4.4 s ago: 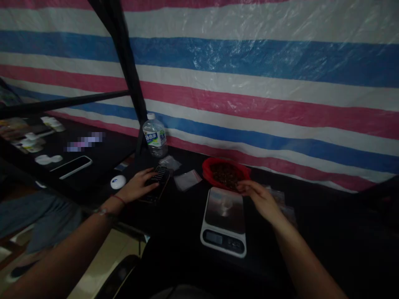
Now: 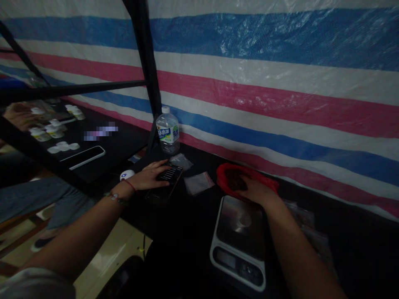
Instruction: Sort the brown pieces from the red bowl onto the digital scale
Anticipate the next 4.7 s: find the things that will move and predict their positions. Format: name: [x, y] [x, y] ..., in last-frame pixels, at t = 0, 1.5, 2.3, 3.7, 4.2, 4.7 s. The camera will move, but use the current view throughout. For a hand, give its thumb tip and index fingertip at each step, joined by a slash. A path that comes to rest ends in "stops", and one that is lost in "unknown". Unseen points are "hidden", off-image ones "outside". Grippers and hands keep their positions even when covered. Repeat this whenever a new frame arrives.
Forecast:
left hand: [168, 184]/[171, 169] [164, 188]/[168, 172] [164, 187]/[169, 174] [163, 186]/[170, 174] [164, 186]/[170, 171] [159, 181]/[151, 185]

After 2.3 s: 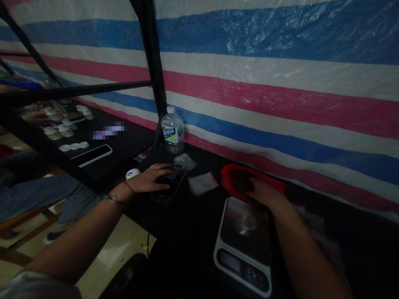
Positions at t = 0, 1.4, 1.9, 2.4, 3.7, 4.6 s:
left hand: [169, 187]/[174, 173] [168, 186]/[174, 173] [168, 185]/[175, 171] [163, 181]/[156, 184] [264, 245]/[270, 214] [246, 195]/[241, 175]
right hand: [248, 193]/[246, 181] [244, 192]/[241, 178] [244, 192]/[242, 179] [245, 192]/[242, 180] [245, 185]/[238, 181] [245, 177]/[241, 175]

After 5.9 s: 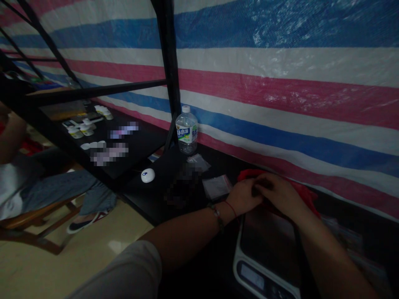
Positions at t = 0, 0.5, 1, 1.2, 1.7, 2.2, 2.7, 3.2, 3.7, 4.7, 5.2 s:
small clump of brown pieces: [257, 189] [255, 187] [258, 191] [259, 193] [258, 192] [253, 187] [247, 183] [242, 179] [245, 183] [256, 191] [250, 184]
left hand: [264, 195]/[266, 185] [261, 193]/[263, 184] [255, 185]/[255, 181] [264, 202]/[265, 186] [263, 200]/[264, 185] unknown
right hand: [259, 185]/[253, 182] [263, 183]/[252, 179] [206, 187]/[194, 176] [199, 186]/[188, 177] [204, 190]/[191, 186] [250, 185]/[237, 186] [272, 202]/[258, 201] [258, 204]/[248, 201] [267, 213]/[256, 205] [269, 200]/[261, 194] [269, 278]/[279, 239]

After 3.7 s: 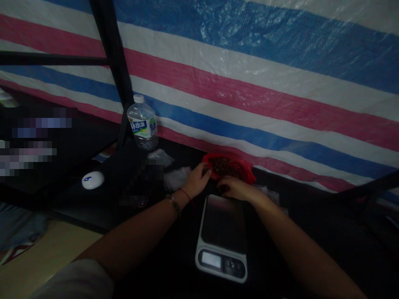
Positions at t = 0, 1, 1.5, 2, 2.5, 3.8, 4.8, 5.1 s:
small clump of brown pieces: [206, 172] [214, 178] [209, 173] [214, 183] [222, 197] [222, 167] [216, 165] [216, 167]
white digital scale: [223, 236] [223, 236] [221, 234] [224, 215] stops
left hand: [210, 171]/[211, 165] [217, 184]/[218, 174] [214, 177]/[214, 167] [219, 188]/[221, 176] [224, 208]/[234, 192] [223, 173]/[226, 165] [218, 170]/[219, 162] [218, 170]/[221, 162]
right hand: [224, 194]/[216, 190] [223, 183]/[217, 179] [225, 244]/[230, 212] [239, 199]/[242, 181] [220, 172]/[218, 167] [225, 167]/[220, 164] [229, 166]/[221, 164] [224, 174]/[219, 171]

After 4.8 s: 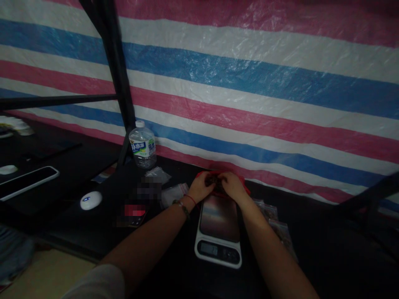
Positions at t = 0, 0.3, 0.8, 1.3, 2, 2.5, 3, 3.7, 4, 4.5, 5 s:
small clump of brown pieces: [212, 180] [212, 183] [213, 181] [213, 181] [213, 182] [214, 181] [213, 182] [212, 181] [211, 180] [214, 179] [217, 216]
left hand: [213, 185]/[215, 177] [213, 185]/[216, 177] [214, 186]/[215, 177] [214, 186]/[215, 175] [214, 186]/[215, 177] [215, 187]/[216, 178] [215, 188]/[217, 177] [215, 187]/[215, 176] [214, 186]/[215, 174] [218, 186]/[219, 173] [220, 230]/[228, 205]
right hand: [224, 181]/[217, 179] [220, 189]/[215, 186] [223, 186]/[218, 187] [225, 183]/[219, 181] [224, 183]/[219, 181] [222, 177]/[219, 174] [219, 178]/[215, 175] [221, 178]/[215, 177] [220, 179]/[214, 177] [227, 174]/[221, 173] [237, 171]/[232, 170]

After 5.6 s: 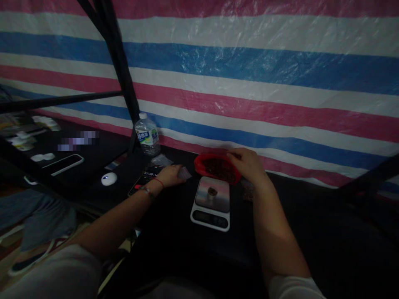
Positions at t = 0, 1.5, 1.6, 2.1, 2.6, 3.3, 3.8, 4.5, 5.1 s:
small clump of brown pieces: [212, 193] [212, 193] [212, 193] [212, 193] [212, 193] [212, 193] [210, 193] [212, 167] [210, 168]
small clear zip bag: [184, 174] [207, 168] [206, 168] [206, 165] [206, 165] [190, 173] [175, 175] stops
left hand: [185, 181]/[184, 168] [208, 174]/[208, 177] [207, 172]/[207, 178] [203, 168]/[201, 173] [208, 175]/[208, 170] [192, 182]/[197, 170] [213, 204]/[219, 193] [214, 171]/[215, 164] [213, 173]/[215, 167]
right hand: [229, 155]/[224, 155] [205, 171]/[209, 175] [205, 172]/[208, 176] [212, 167]/[213, 171] [208, 170]/[206, 171] [221, 168]/[215, 167] [221, 175]/[216, 174] [222, 169]/[219, 169] [215, 167]/[210, 165]

